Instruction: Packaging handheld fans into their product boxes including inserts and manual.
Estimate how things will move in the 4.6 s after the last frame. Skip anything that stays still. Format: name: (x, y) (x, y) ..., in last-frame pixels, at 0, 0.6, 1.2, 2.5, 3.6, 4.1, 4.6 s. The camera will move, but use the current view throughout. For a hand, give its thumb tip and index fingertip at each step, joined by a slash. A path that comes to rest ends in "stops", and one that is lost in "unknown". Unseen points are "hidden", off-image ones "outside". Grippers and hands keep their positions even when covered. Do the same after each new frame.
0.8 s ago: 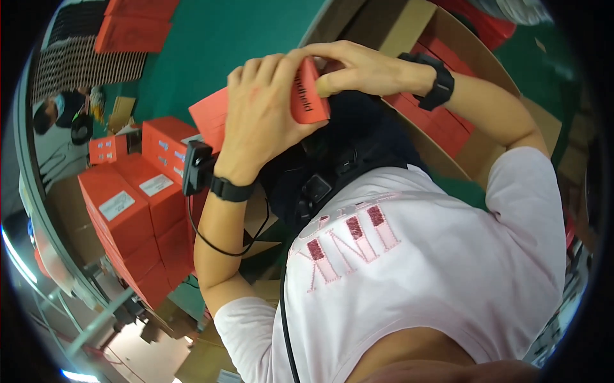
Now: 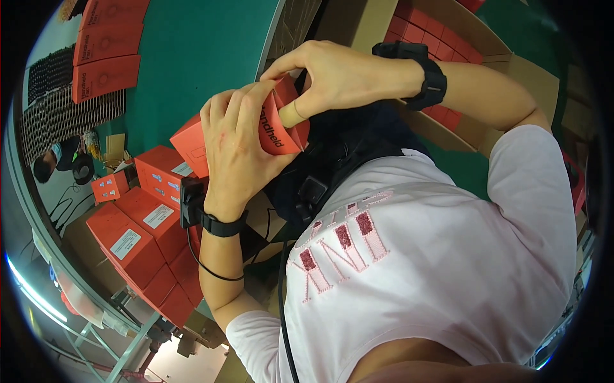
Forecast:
red handheld fan product box: (248, 128) (258, 135) (244, 122) (319, 196) (308, 195) (306, 194) (199, 140)
left hand: (288, 137)/(275, 84) (297, 144)/(287, 88) (286, 141)/(238, 76) (351, 241)/(338, 148) (341, 206)/(320, 156) (338, 204)/(308, 155) (283, 145)/(141, 120)
right hand: (289, 119)/(269, 88) (303, 120)/(270, 104) (292, 105)/(257, 48) (364, 201)/(346, 184) (349, 195)/(338, 171) (359, 177)/(345, 166) (267, 56)/(190, 81)

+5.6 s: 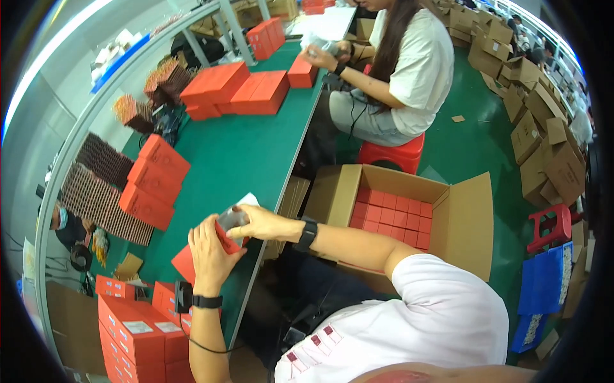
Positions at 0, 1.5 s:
red handheld fan product box: (206, 251) (194, 255)
white fan in clear plastic bag: (230, 219) (246, 193)
left hand: (240, 251)/(217, 216) (246, 229)/(212, 196)
right hand: (227, 237)/(225, 214) (255, 154)/(254, 148)

